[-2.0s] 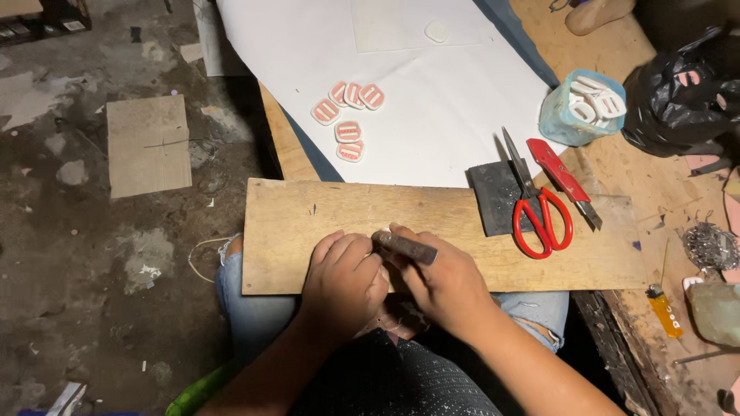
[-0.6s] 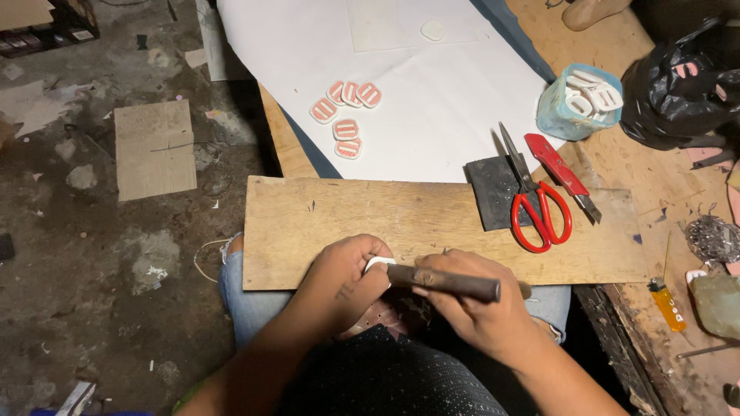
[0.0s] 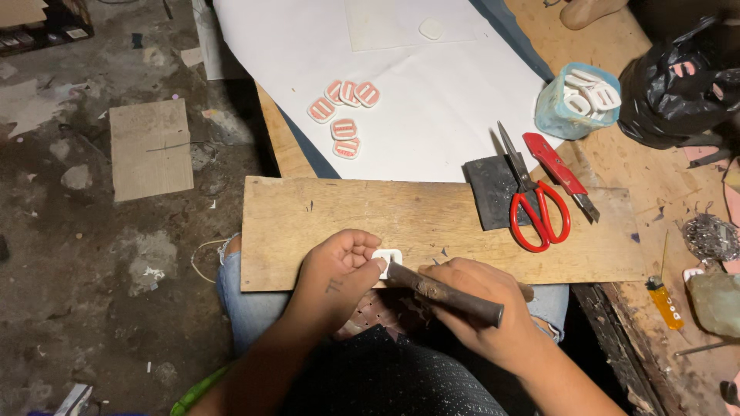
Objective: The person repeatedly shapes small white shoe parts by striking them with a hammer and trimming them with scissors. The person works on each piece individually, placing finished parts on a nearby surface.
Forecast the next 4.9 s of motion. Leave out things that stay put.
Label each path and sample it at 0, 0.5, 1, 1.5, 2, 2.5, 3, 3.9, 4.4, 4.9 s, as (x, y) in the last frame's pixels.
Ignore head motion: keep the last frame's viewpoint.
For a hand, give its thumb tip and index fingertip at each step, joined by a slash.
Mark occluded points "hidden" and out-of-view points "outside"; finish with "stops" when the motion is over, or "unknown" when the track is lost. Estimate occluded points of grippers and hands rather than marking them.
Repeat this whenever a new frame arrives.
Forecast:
hammer with wooden handle: (446, 296) (447, 289) (451, 311) (467, 240) (443, 252) (438, 253) (488, 247) (493, 240) stops
small white and pink slotted buckle: (386, 261) (395, 259) (403, 255) (407, 243) (405, 244) (404, 242) (410, 243) (520, 188) (675, 69) hidden
left hand: (381, 265)/(384, 251) (386, 268)/(392, 258) (393, 259)/(395, 250) (393, 264)/(397, 251) (398, 259)/(396, 255) (391, 262)/(394, 254) (405, 264)/(401, 250) (436, 210)/(430, 209) (439, 202)/(425, 204) (435, 199)/(423, 204)
right hand: (428, 305)/(425, 272) (428, 297)/(427, 271) (445, 315)/(438, 288) (450, 262)/(454, 248) (444, 271)/(431, 244) (442, 274)/(425, 245) (465, 251)/(463, 215) (538, 190)/(532, 179) (692, 57)/(700, 60) (556, 80)/(555, 77)

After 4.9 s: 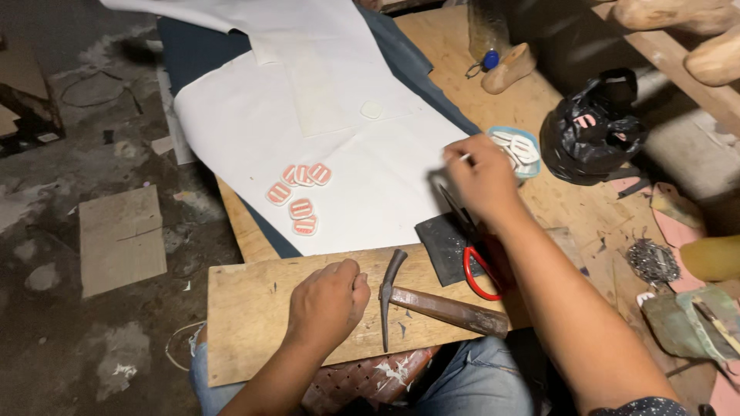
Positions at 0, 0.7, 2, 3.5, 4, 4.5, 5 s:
red-handled scissors: (474, 248) (474, 248) (402, 375) (377, 377) stops
small white and pink slotted buckle: (301, 209) (340, 208) (334, 266) (337, 276) (336, 276) (338, 285) (334, 284)
left hand: (361, 278)/(351, 284) (341, 269)/(324, 253) (321, 294)/(317, 281) (313, 302)/(313, 291) stops
right hand: (449, 157)/(450, 153) (340, 211)/(339, 201) (406, 380)/(397, 366) (392, 386)/(380, 380) (390, 387)/(379, 381) (389, 390)/(375, 383) (392, 394)/(383, 384)

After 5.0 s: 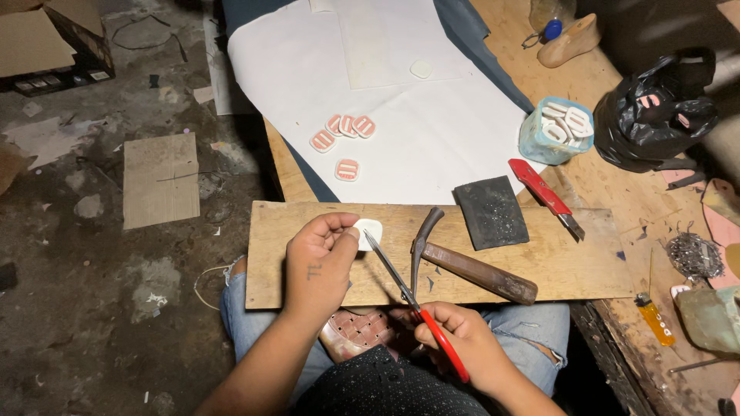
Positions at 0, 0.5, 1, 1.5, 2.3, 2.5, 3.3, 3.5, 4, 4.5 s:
left hand: (354, 232)/(359, 220) (351, 234)/(348, 208) (360, 241)/(361, 226) stops
right hand: (419, 331)/(410, 324) (416, 335)/(410, 321) (415, 347)/(396, 320) (403, 346)/(409, 314) (415, 340)/(418, 313) (417, 341)/(418, 316) (414, 343)/(417, 319) (413, 343)/(399, 322) (418, 339)/(413, 329) (429, 336)/(400, 331)

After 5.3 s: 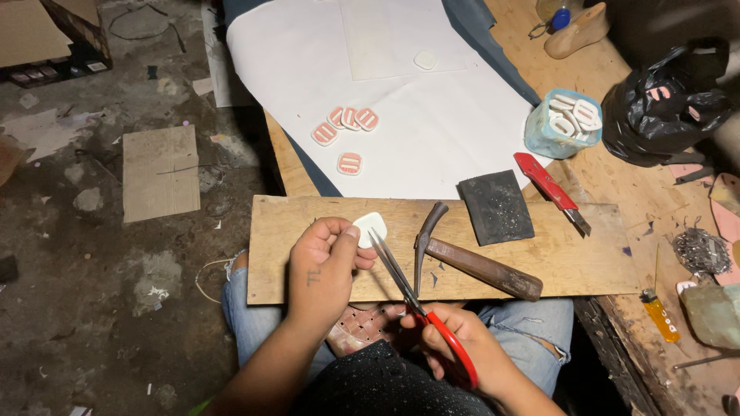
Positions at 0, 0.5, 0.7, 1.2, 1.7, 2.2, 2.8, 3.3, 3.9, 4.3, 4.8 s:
left hand: (354, 229)/(360, 231) (354, 233)/(362, 234) (354, 235)/(362, 237) (354, 235)/(364, 235) (354, 234)/(364, 236) (357, 239)/(357, 220) stops
right hand: (426, 325)/(408, 325) (414, 329)/(404, 327) (413, 332)/(404, 331) (422, 329)/(403, 327) (425, 333)/(414, 326) (423, 341)/(416, 327) (411, 339)/(417, 325) (410, 341)/(420, 312) (415, 339)/(420, 310) (416, 336)/(423, 308) (420, 334)/(421, 310)

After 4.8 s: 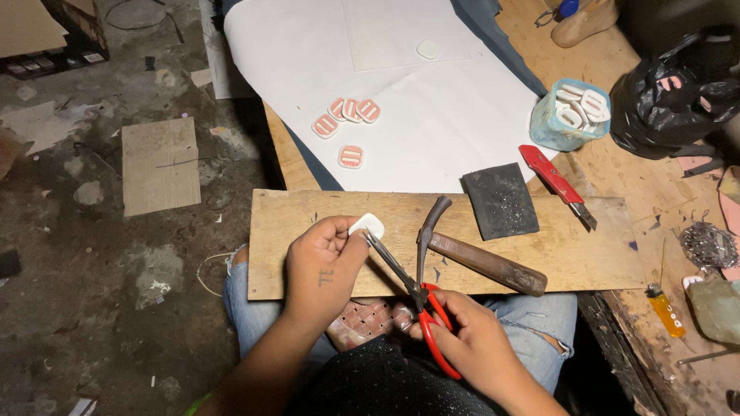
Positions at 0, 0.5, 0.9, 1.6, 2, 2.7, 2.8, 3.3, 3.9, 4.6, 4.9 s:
hammer with wooden handle: (471, 257) (471, 257) (471, 257) (471, 257) (471, 257) (471, 257) (471, 257) (471, 257) (469, 252) (452, 322) (467, 322)
red-handled scissors: (420, 296) (417, 300) (417, 301) (424, 294) (424, 296) (425, 298) (426, 301) (529, 201) stops
small white and pink slotted buckle: (367, 228) (367, 233) (367, 237) (369, 234) (373, 233) (373, 239) (371, 235) (372, 241) (376, 241) (402, 258) (412, 282)
left hand: (364, 235)/(369, 224) (361, 238)/(367, 231) (362, 238)/(368, 233) (354, 225)/(363, 233) (352, 227)/(367, 231) (355, 228)/(370, 237) (352, 226)/(365, 233) (364, 243)/(367, 227) (362, 245)/(365, 236) (396, 269)/(398, 262) (397, 278)/(401, 273)
right hand: (424, 329)/(426, 305) (421, 330)/(416, 314) (424, 329)/(417, 313) (424, 330)/(440, 294) (431, 329)/(429, 302) (431, 327)/(431, 304) (431, 337)/(439, 308) (538, 219)/(552, 198) (470, 275)/(491, 252) (431, 324)/(425, 288) (434, 325)/(436, 292)

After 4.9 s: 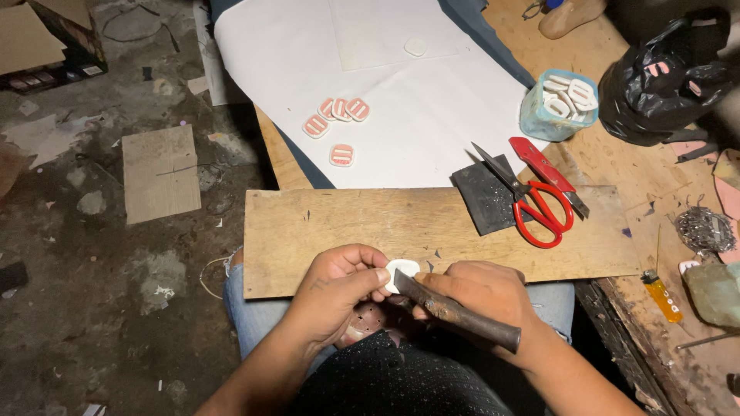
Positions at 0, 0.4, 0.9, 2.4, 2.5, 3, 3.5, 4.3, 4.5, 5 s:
hammer with wooden handle: (453, 310) (452, 312) (475, 273) (448, 303) (457, 275) (433, 218) (424, 236) (416, 243) (411, 241) (465, 236)
small white and pink slotted buckle: (401, 275) (405, 281) (410, 265) (384, 243) (379, 232) (381, 238) (379, 237) (378, 236) (376, 235) (383, 237)
left hand: (386, 271)/(390, 267) (389, 280)/(390, 277) (409, 289)/(412, 268) (371, 250)/(371, 243) (370, 248)/(371, 241) (371, 258)/(374, 247) (369, 254)/(370, 240) (369, 254)/(371, 244) (369, 254)/(371, 244) (381, 253)/(376, 239)
right hand: (422, 314)/(421, 281) (427, 314)/(429, 290) (430, 276)/(424, 262) (416, 303)/(434, 289) (434, 271)/(444, 257) (425, 239)/(431, 231) (405, 255)/(407, 238) (400, 253)/(400, 225) (396, 253)/(395, 222) (455, 250)/(446, 223)

